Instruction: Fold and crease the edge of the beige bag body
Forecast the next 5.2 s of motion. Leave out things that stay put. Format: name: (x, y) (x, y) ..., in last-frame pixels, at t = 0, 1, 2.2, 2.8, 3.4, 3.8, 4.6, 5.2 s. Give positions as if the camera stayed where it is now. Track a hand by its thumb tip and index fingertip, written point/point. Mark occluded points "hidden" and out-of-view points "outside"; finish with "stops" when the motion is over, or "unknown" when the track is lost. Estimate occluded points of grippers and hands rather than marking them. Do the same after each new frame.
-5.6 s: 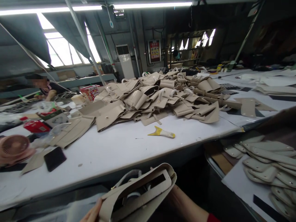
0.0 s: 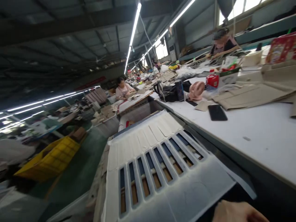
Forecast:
beige rounded base panel: (112, 195) (112, 195) (110, 198) (161, 218) hidden hidden hidden hidden

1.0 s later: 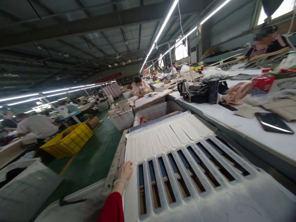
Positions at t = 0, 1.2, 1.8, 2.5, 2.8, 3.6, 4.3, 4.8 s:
beige rounded base panel: (131, 192) (134, 194) outside hidden hidden hidden hidden hidden
left hand: (133, 167)/(132, 165) (133, 190)/(130, 200) unknown

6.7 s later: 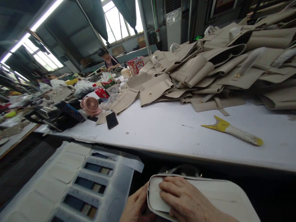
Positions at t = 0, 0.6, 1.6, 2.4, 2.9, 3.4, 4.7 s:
beige bag body: (160, 215) (184, 179) (187, 176) (185, 178) (194, 177) (198, 179) (222, 217)
beige rounded base panel: (201, 200) (201, 198) (199, 197) (197, 193) (206, 194) (205, 195) (211, 198)
left hand: (149, 187)/(155, 185) (152, 185)/(158, 185) (153, 184)/(156, 173) unknown
right hand: (168, 211)/(160, 200) (162, 204)/(161, 198) (162, 198)/(166, 200) (239, 179)/(218, 187) (217, 180)/(210, 175) (218, 173)/(209, 173) (245, 202)/(236, 200)

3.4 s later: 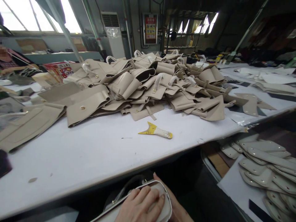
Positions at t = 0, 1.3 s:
beige bag body: (136, 191) outside
left hand: (162, 217)/(164, 198) (150, 185)/(161, 187)
right hand: (151, 174)/(147, 178) (160, 196)/(158, 195)

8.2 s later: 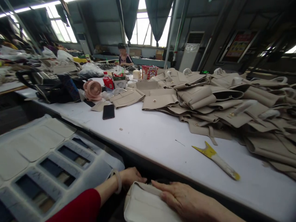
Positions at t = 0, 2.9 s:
beige bag body: (148, 207) (165, 198)
beige rounded base panel: (155, 208) (163, 210)
right hand: (162, 195)/(152, 183) outside

